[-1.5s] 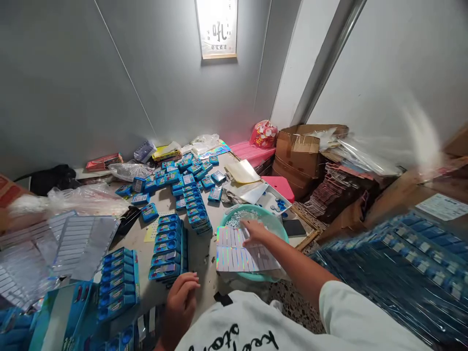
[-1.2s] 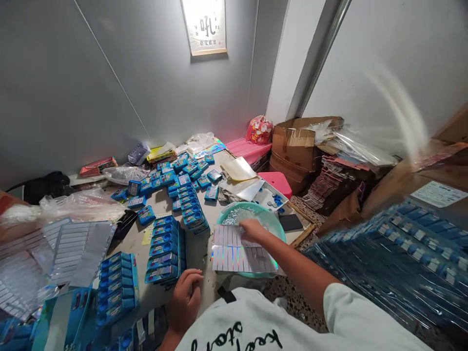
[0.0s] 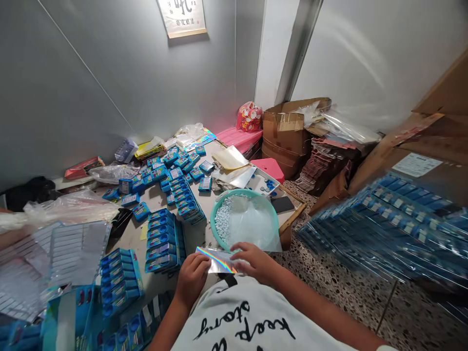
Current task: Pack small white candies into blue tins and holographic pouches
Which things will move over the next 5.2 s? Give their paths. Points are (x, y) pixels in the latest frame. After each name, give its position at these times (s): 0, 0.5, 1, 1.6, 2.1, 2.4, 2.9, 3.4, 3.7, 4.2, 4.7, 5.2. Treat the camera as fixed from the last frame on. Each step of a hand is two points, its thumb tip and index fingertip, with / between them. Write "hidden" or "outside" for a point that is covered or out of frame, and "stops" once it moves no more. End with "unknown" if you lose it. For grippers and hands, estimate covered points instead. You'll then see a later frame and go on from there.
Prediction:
holographic label sheet: (217, 260) (213, 251) (202, 256) (186, 261) (212, 224) (236, 226) (238, 218) stops
small holographic label strip: hidden hidden hidden hidden (162, 264) (155, 264) (157, 266) (146, 279) (146, 272) (153, 243) (159, 238) (160, 240)
left hand: (207, 263)/(212, 265) (190, 255)/(195, 254) (197, 253)/(207, 238) (190, 266)/(193, 250) (156, 280)/(152, 286) (143, 277)/(138, 285) (143, 281)/(142, 278) (131, 287)/(133, 275) (141, 275)/(144, 267) (144, 239)/(149, 242) (153, 237)/(155, 240) (154, 237)/(156, 240)
right hand: (233, 265)/(228, 261) (232, 249)/(232, 246) (207, 248)/(203, 255) (200, 247)/(189, 252) (224, 221)/(223, 220) (246, 222)/(244, 218) (167, 277)/(161, 252) (146, 275)/(153, 287) (145, 273)/(156, 273) (155, 238)/(159, 231) (160, 233)/(163, 228) (163, 236)/(172, 232)

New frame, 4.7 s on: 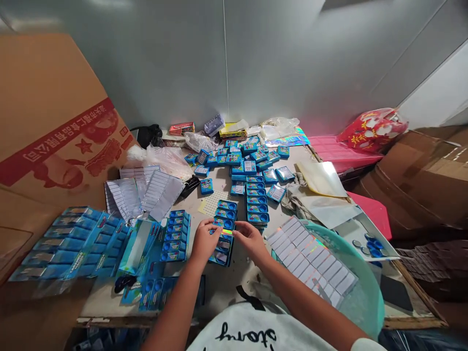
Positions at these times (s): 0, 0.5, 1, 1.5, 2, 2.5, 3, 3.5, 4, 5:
small holographic label strip: (227, 232) (226, 233) (225, 234) (232, 221) (224, 229) (234, 253) (234, 241) (228, 234) (227, 232) (223, 230)
left hand: (222, 226)/(221, 229) (222, 227)/(222, 229) (214, 229)/(213, 228) (214, 230)/(213, 228) (227, 231)/(231, 234) (235, 254)/(234, 260) (232, 250)/(233, 247) (222, 229)/(221, 236) (222, 226)/(222, 232) (237, 270)/(232, 258)
right hand: (232, 230)/(233, 224) (232, 234)/(238, 231) (236, 233)/(245, 236) (243, 223)/(250, 224) (240, 242)/(246, 242) (236, 259)/(232, 240) (235, 237)/(235, 243) (234, 232)/(234, 233) (233, 231)/(233, 234) (323, 262)/(329, 248)

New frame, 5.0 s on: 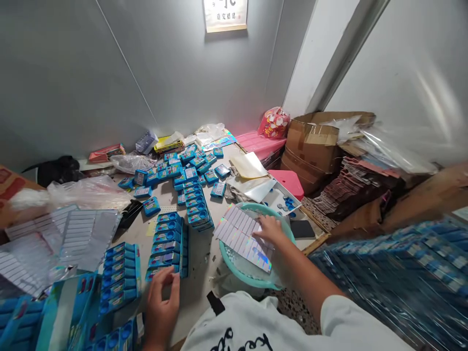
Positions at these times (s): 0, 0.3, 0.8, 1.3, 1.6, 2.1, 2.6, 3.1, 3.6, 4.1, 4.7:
holographic label sheet: (246, 237) (253, 238) (241, 264) (238, 261) (241, 263) (233, 261) (245, 247) stops
small holographic label strip: hidden hidden hidden hidden hidden (222, 265) (165, 269) (152, 259) (157, 244) (166, 263) (166, 277)
left hand: (177, 277)/(172, 268) (198, 272)/(194, 264) (232, 254)/(235, 247) (246, 258)/(250, 253) (247, 261)/(251, 258) (217, 261)/(210, 261) (170, 265)/(145, 250) (138, 255)/(129, 246) (148, 236)/(145, 230) (160, 249)/(147, 230) (168, 270)/(138, 240)
right hand: (255, 232)/(257, 220) (262, 228)/(257, 223) (249, 274)/(242, 265) (249, 270)/(250, 257) (251, 268)/(252, 255) (251, 259)/(245, 247) (173, 274)/(172, 266) (153, 267)/(154, 256) (172, 247)/(162, 240) (170, 241)/(161, 235) (159, 257)/(160, 253)

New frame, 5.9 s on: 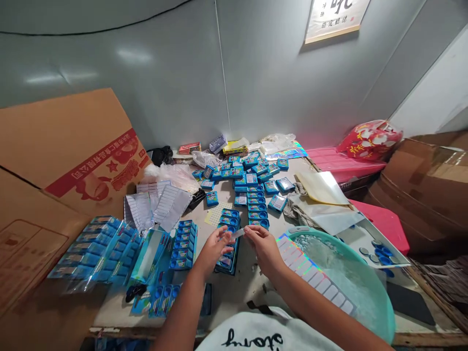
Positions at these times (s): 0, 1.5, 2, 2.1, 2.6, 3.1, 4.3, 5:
holographic label sheet: (311, 275) (311, 275) (294, 283) (300, 281) (298, 280) (289, 275) (299, 269) (299, 269)
small holographic label strip: (238, 234) (229, 228) stops
small holographic label strip: hidden hidden hidden hidden hidden hidden (257, 270) (229, 228)
left hand: (231, 233)/(230, 230) (223, 222)/(218, 216) (254, 273)/(262, 271) (261, 278)/(270, 275) (297, 284)/(301, 273) (308, 283)/(309, 276) (261, 284)/(246, 249) (225, 223)/(226, 230)

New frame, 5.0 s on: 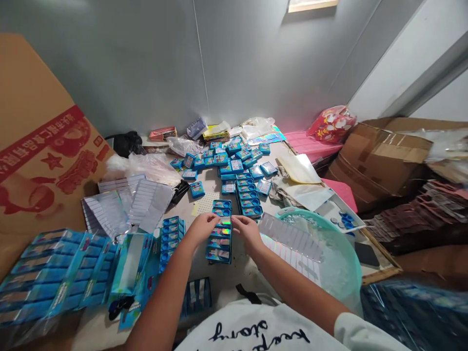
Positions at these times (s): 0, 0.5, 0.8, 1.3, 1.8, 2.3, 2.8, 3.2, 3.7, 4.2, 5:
holographic label sheet: (291, 248) (291, 248) (291, 248) (286, 247) (292, 256) (285, 257) (287, 257) (287, 260) (291, 263) (291, 271) (299, 277)
small holographic label strip: (225, 221) (226, 213) (223, 212) stops
left hand: (222, 217)/(222, 224) (223, 209)/(221, 207) (220, 209)/(214, 205) (226, 258)/(229, 261) (295, 252)/(301, 245) (290, 256)/(290, 254) (290, 255)/(289, 246) (285, 254)/(282, 250) (292, 258)/(287, 258) (288, 264)/(281, 256) (294, 266)/(299, 261)

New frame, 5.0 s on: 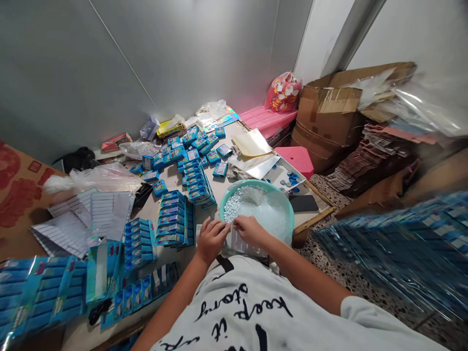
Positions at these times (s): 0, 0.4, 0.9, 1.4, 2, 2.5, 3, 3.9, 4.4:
holographic label sheet: (233, 240) (233, 227) (227, 214) (215, 214) (215, 214) (229, 206) (228, 201) (240, 217) (239, 219)
small holographic label strip: hidden hidden (205, 235) (181, 239) (200, 226) hidden hidden hidden hidden
left hand: (227, 232)/(232, 226) (232, 246)/(233, 244) (201, 239)/(182, 216) (186, 247)/(188, 240) (199, 227)/(205, 229) (229, 213)/(225, 210) (219, 232)/(219, 239) (234, 223)/(231, 220) (229, 223)/(228, 216)
right hand: (235, 225)/(234, 229) (243, 215)/(240, 217) (212, 227)/(207, 221) (175, 234)/(178, 233) (201, 217)/(206, 215) (237, 212)/(238, 208) (237, 198)/(235, 198) unknown

